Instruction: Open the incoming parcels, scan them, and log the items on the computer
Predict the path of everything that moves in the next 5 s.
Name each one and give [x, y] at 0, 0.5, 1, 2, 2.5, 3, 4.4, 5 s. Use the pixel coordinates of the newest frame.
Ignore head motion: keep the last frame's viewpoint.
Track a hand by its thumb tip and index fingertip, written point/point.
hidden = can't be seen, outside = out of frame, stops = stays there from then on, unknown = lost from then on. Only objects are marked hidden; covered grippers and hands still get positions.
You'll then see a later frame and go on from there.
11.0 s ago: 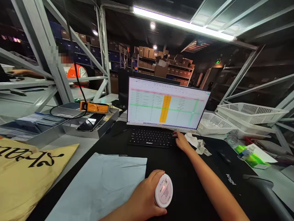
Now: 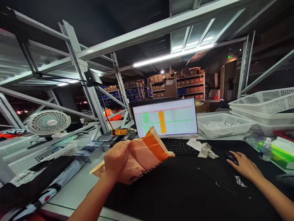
yellow padded beauty mailer with orange stripe: [138, 158] [125, 172] [127, 182] [151, 195] [154, 189] [146, 181] [164, 199] [169, 197]
thin black utility knife: [216, 183] [216, 183] [216, 183] [215, 180] [215, 169] [216, 155] [202, 145] hidden
left hand: [126, 145]/[129, 142] [97, 169]/[98, 170] [121, 154]/[120, 159] [127, 194]/[125, 193] [125, 218]/[125, 220] [122, 180]/[128, 175] [136, 176]/[135, 188] [138, 183]/[132, 199]

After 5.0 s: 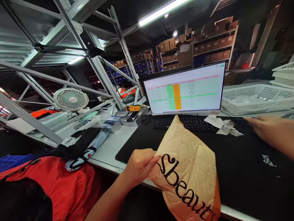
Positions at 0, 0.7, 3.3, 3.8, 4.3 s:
yellow padded beauty mailer with orange stripe: [189, 172] [185, 176] [172, 149] [123, 148] [122, 151]
white and yellow beauty inner bag: hidden hidden [191, 123] [258, 138] [218, 153]
left hand: [157, 157]/[152, 168] [158, 148]/[156, 149] [154, 155]/[158, 154] [109, 160]/[109, 164] [187, 157]/[180, 146]

